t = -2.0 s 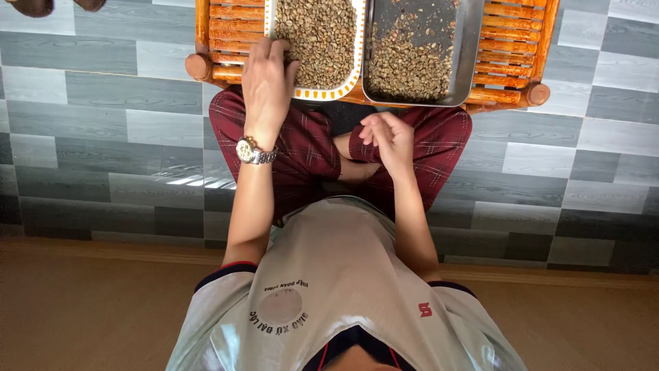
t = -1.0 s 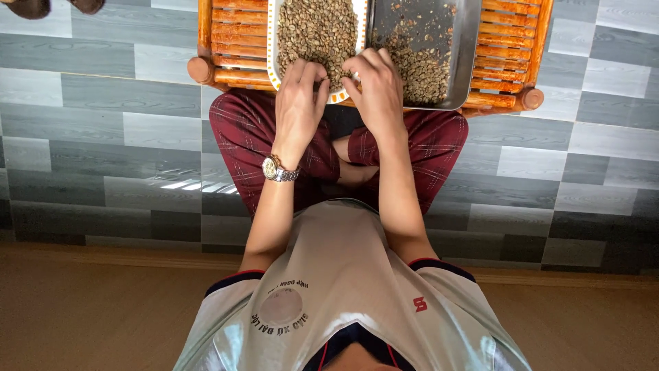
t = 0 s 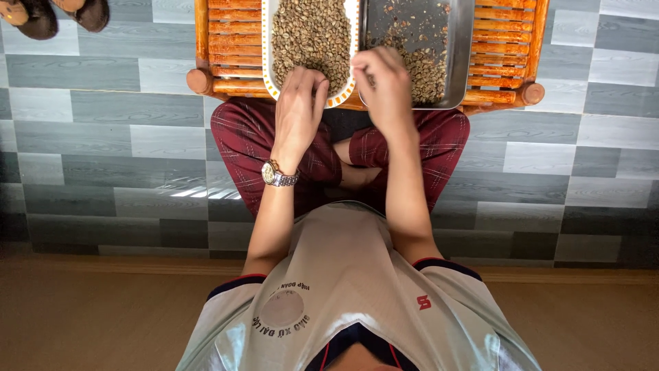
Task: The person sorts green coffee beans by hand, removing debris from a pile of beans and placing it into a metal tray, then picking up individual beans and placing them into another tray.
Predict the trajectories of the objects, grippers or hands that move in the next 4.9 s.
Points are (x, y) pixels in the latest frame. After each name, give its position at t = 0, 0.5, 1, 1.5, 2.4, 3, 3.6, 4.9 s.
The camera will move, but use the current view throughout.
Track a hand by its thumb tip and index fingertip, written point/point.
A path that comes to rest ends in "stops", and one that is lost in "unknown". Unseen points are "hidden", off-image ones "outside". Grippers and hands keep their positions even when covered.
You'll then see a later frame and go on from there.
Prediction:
green coffee bean: (354, 65) (410, 60) hidden hidden hidden hidden hidden hidden
left hand: (325, 84)/(321, 85) (391, 74)/(386, 74) (306, 80)/(300, 69) (304, 77)/(303, 68) (306, 71)/(308, 65) (306, 75)/(306, 67) (317, 70)/(316, 68) (303, 81)/(294, 68)
right hand: (354, 65)/(355, 66) (409, 65)/(413, 59) (330, 80)/(330, 67) (325, 74)/(325, 70) (349, 70)/(349, 65) (320, 75)/(319, 66) (325, 73)/(324, 61) (329, 77)/(329, 63)

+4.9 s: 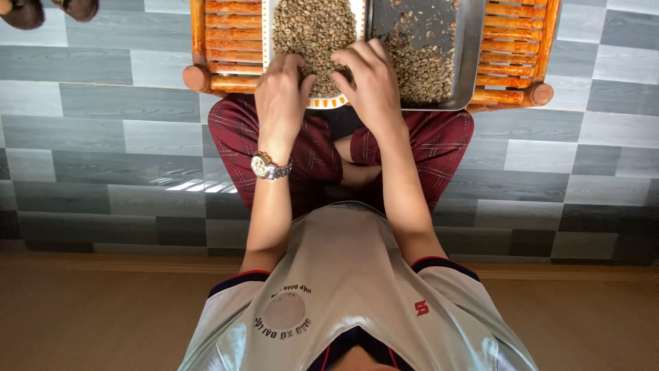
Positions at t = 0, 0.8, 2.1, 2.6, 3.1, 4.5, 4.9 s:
green coffee bean: hidden hidden (354, 56) (441, 61) hidden hidden hidden
green coffee bean: hidden hidden hidden hidden hidden (345, 58) (423, 53)
left hand: (308, 78)/(298, 65) (300, 74)/(301, 61) (306, 78)/(307, 70) (324, 70)/(327, 69) (402, 81)/(407, 83) (317, 86)/(313, 82) (314, 83)/(305, 68)
right hand: (335, 74)/(335, 60) (331, 62)/(330, 50) (354, 57)/(355, 53) (436, 67)/(440, 55) (442, 73)/(448, 63) (347, 57)/(345, 54) (423, 57)/(425, 50)

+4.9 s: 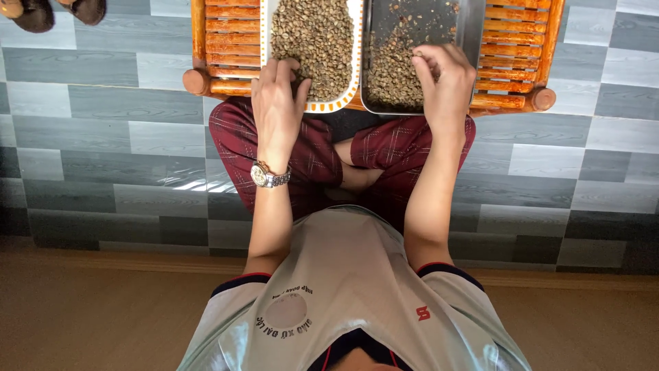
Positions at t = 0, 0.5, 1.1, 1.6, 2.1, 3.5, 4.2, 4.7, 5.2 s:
left hand: (306, 83)/(296, 68) (307, 65)/(305, 54) (307, 68)/(302, 67) (297, 78)/(294, 72) (303, 81)/(302, 74) (303, 76)/(295, 66) (293, 70)/(292, 67) (304, 77)/(303, 71) (411, 69)/(409, 66)
right hand: (414, 57)/(415, 50) (425, 67)/(431, 61) (337, 66)/(333, 56) (328, 59)/(328, 57) (353, 57)/(353, 56) (353, 76)/(358, 66) (329, 65)/(328, 58) (374, 64)/(375, 59) (440, 76)/(447, 73)

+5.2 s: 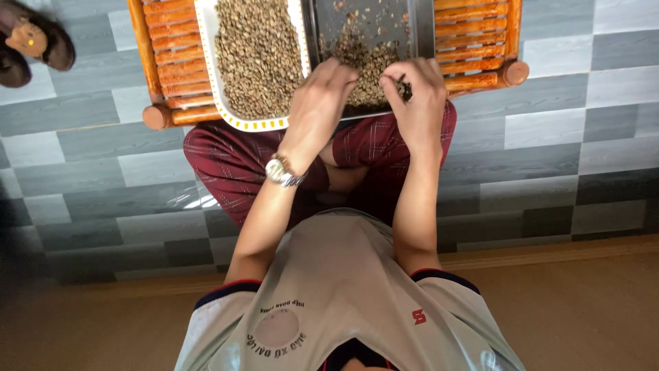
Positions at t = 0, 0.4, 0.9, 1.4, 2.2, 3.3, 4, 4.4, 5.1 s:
left hand: (352, 77)/(348, 75) (307, 94)/(303, 97) (251, 89)/(244, 80) (241, 100)/(236, 97) (269, 123)/(264, 123) (241, 97)/(234, 94) (239, 109)/(231, 105) (251, 113)/(240, 107) (252, 110)/(248, 108)
right hand: (382, 79)/(386, 76) (390, 85)/(396, 82) (307, 100)/(309, 93) (287, 91)/(283, 84) (308, 85)/(309, 84) (302, 107)/(305, 97) (273, 94)/(276, 94) (276, 98)/(276, 94) (330, 94)/(329, 96)

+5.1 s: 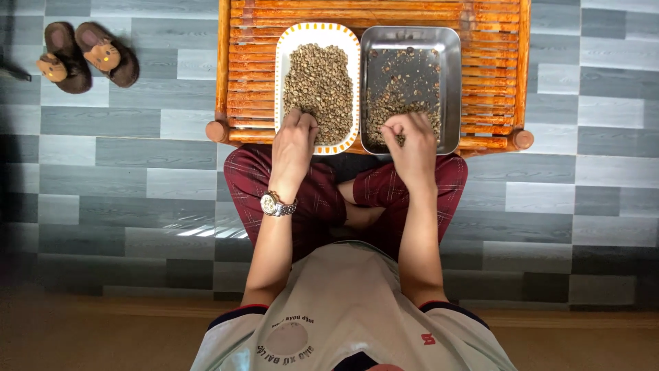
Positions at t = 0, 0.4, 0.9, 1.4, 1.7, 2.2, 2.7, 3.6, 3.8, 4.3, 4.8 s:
green coffee bean: (383, 127) (402, 124) hidden hidden hidden hidden hidden hidden hidden hidden hidden
green coffee bean: hidden hidden hidden hidden hidden hidden hidden hidden hidden (356, 99) (430, 110)
left hand: (316, 132)/(314, 130) (318, 129)/(317, 129) (392, 129)/(391, 128) (367, 125)/(361, 119) (313, 105)/(308, 99) (317, 95)/(310, 86) (317, 98)/(311, 87) (319, 102)/(317, 92) (320, 105)/(319, 96) (329, 111)/(327, 107) (370, 105)/(375, 112)
right hand: (386, 127)/(386, 128) (401, 127)/(407, 126) (406, 121)/(410, 122) (393, 115)/(394, 115) (344, 96)/(344, 85) (336, 94)/(335, 87) (336, 95)/(338, 92) (344, 97)/(348, 92) (336, 98)/(340, 92) (356, 102)/(362, 103) (430, 109)/(435, 110)

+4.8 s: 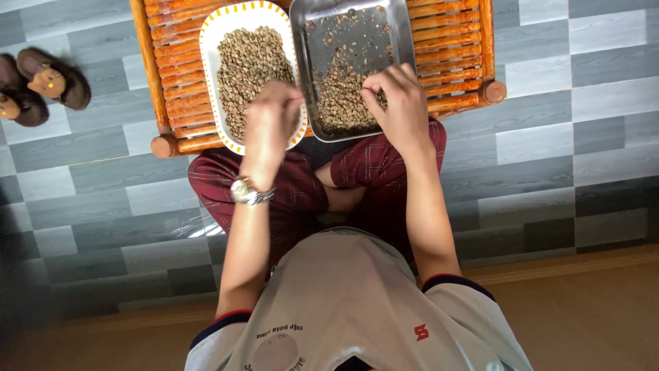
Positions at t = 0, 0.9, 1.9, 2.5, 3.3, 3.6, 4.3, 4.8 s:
left hand: (293, 98)/(298, 105) (254, 106)/(248, 96) (237, 116)/(233, 107) (285, 116)/(286, 114) (361, 112)/(372, 103) (344, 110)/(355, 101) (218, 178)/(217, 183) (233, 172)/(229, 179)
right hand: (365, 87)/(368, 89) (368, 99)/(371, 97) (315, 118)/(315, 114) (312, 122)/(314, 120) (369, 104)/(371, 113) (362, 107)/(366, 111) (267, 90)/(257, 82) (267, 90)/(258, 87)

